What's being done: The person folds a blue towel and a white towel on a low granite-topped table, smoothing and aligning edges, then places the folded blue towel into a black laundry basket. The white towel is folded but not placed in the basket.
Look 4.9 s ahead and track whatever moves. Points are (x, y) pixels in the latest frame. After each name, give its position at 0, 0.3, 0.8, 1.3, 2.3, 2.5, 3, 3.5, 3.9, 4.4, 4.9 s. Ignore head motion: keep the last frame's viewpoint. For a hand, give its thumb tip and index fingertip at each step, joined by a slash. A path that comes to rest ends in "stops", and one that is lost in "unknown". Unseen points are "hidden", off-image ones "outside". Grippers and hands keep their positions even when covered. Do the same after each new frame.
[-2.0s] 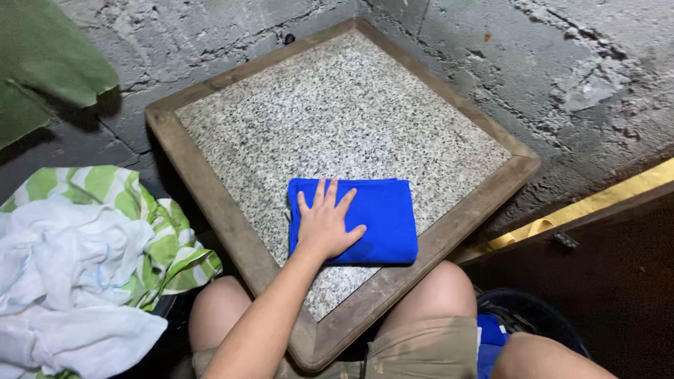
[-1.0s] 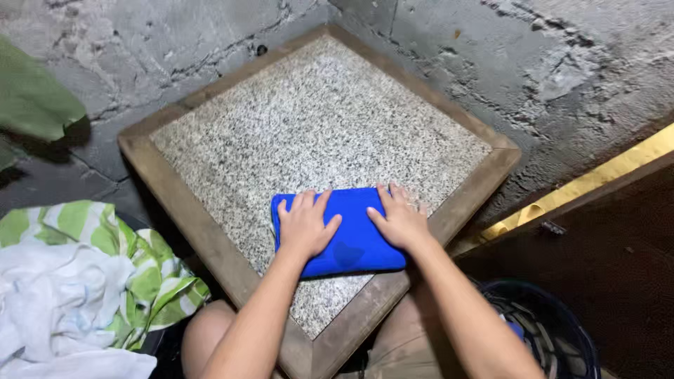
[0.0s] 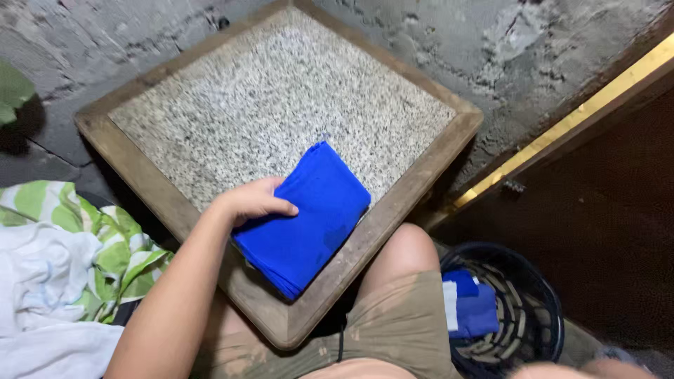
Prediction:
blue towel: (303, 221) (338, 168) (441, 227) (463, 232) (500, 286) (495, 289) (496, 290) (485, 285) (482, 287) (477, 280) (535, 314)
left hand: (298, 212)/(307, 197) (317, 213)/(307, 191) (400, 259)/(401, 214) (445, 233)/(441, 211) (451, 236)/(447, 224) (453, 237)/(447, 228) (447, 244)/(443, 234) (441, 247)/(436, 236) (445, 254)/(439, 242) (438, 235)/(436, 222) (431, 213)/(432, 201)
right hand: (413, 280)/(404, 228) (386, 252)/(377, 203) (447, 250)/(436, 232) (479, 271)/(483, 237) (504, 302)/(515, 284) (501, 306)/(504, 290) (506, 309)/(527, 299) (474, 293)/(495, 284) (471, 295)/(491, 287) (475, 294)/(500, 294) (452, 240)/(471, 218)

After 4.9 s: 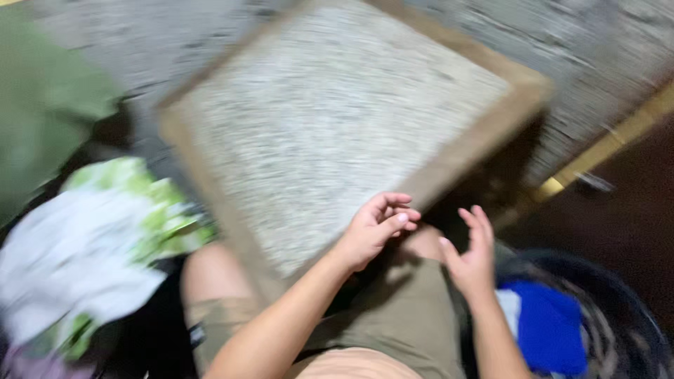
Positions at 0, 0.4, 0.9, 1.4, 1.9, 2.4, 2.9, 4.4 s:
white towel with teal edging: hidden hidden outside outside outside outside outside (159, 186)
left hand: (403, 217)/(408, 201) (208, 236)/(209, 222) outside outside outside outside outside (201, 176)/(199, 176)
right hand: (443, 241)/(464, 213) (321, 222)/(319, 188) (161, 271)/(135, 248) (17, 355)/outside outside outside outside (221, 202)/(222, 196)

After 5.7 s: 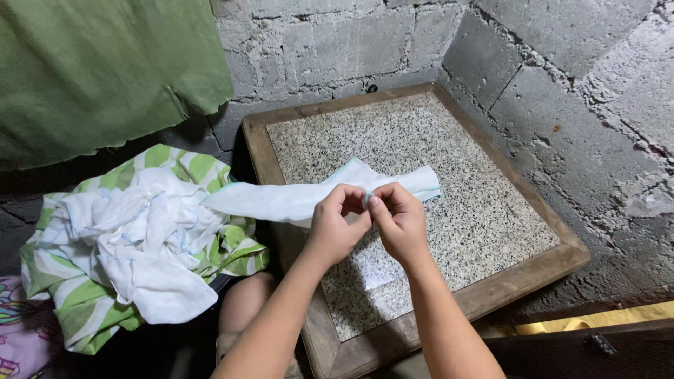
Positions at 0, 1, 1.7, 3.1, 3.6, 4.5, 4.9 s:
white towel with teal edging: (326, 196) (328, 186) (407, 176) (444, 109) (415, 163) (405, 189) (416, 206)
left hand: (370, 210)/(361, 204) (246, 153)/(251, 148) (175, 60)/(177, 57) (227, 19)/(252, 15) (242, 173)/(254, 170) (391, 267)/(387, 231) (404, 295)/(401, 260)
right hand: (372, 199)/(372, 202) (492, 138)/(479, 139) (611, 152)/(610, 136) outside/(660, 176) (564, 294)/(572, 287) (582, 339)/(592, 344) (603, 350)/(625, 348)

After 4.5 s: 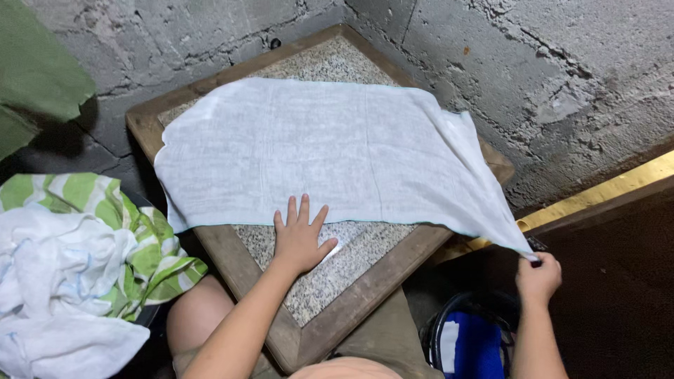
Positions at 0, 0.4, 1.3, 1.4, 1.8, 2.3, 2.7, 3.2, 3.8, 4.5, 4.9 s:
white towel with teal edging: (335, 156) (345, 173) (359, 189) (361, 197) (375, 192) (365, 190) (366, 178) (356, 171) (343, 165) (348, 174) (333, 171)
left hand: (336, 242)/(325, 206) (354, 267)/(345, 232) (346, 290)/(320, 250) (340, 313)/(320, 272) (284, 180)/(265, 158) (273, 146)/(251, 122) (276, 132)/(259, 105) (242, 210)/(218, 188) (227, 233)/(201, 215) (362, 260)/(354, 228) (354, 216)/(350, 209)
right hand: (526, 254)/(535, 255) (543, 258)/(561, 252) (393, 231)/(400, 199) (396, 236)/(403, 205) (326, 192)/(331, 161) (360, 139)/(371, 114) (368, 123)/(382, 105) (290, 197)/(297, 165) (487, 225)/(494, 222) (509, 234)/(529, 230) (388, 225)/(374, 203)

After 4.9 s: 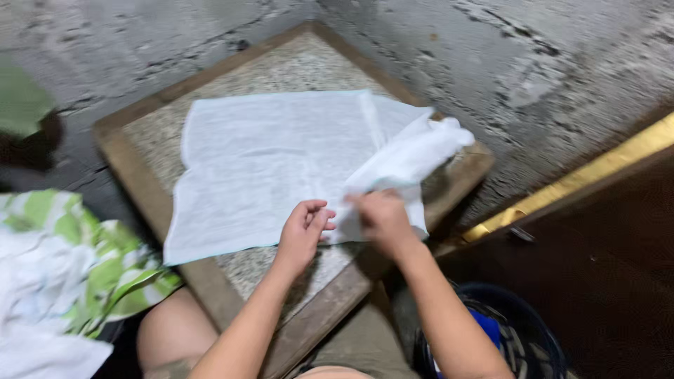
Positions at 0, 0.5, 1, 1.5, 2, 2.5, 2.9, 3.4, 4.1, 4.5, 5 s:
white towel with teal edging: (305, 168) (308, 171) (308, 170) (299, 171) (291, 173) (282, 175) (298, 185) (289, 185) (285, 182) (290, 182) (294, 188)
left hand: (328, 213)/(326, 206) (284, 213)/(275, 204) (241, 192)/(239, 187) (230, 206)/(227, 209) (200, 238)/(195, 243) (201, 238)/(197, 244) (206, 247)/(201, 253) (203, 258)/(200, 263) (221, 273)/(216, 280) (230, 277)/(226, 285) (236, 275)/(231, 280)
right hand: (364, 220)/(348, 200) (325, 253)/(309, 242) (323, 255)/(309, 243) (311, 261)/(298, 250) (304, 263)/(292, 251) (355, 173)/(359, 162) (357, 139)/(361, 128) (345, 110)/(347, 108) (224, 89)/(229, 87) (228, 96)/(236, 96) (232, 111)/(236, 107)

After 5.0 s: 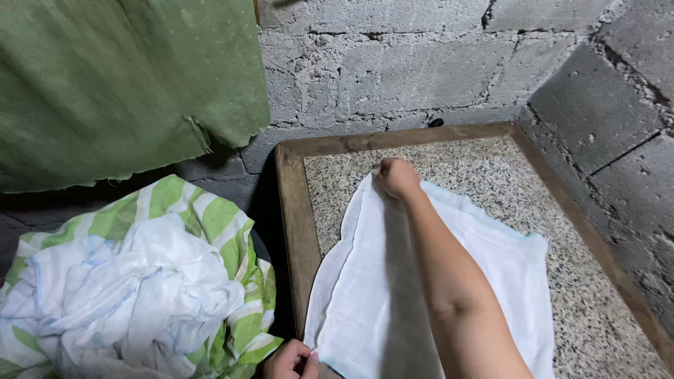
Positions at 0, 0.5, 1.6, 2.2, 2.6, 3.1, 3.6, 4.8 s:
white towel with teal edging: (413, 290) (412, 284) (510, 307) (494, 321) (502, 329) (524, 333) (526, 334) (525, 342)
left hand: (315, 353)/(308, 357) (298, 333)/(293, 335) (297, 149)/(282, 164) (305, 191)/(299, 200) (327, 181)/(315, 188) (333, 182)/(320, 172) (355, 222)/(360, 213) (360, 239)/(352, 234)
right hand: (379, 174)/(383, 171) (425, 146)/(428, 146) outside outside outside outside outside outside

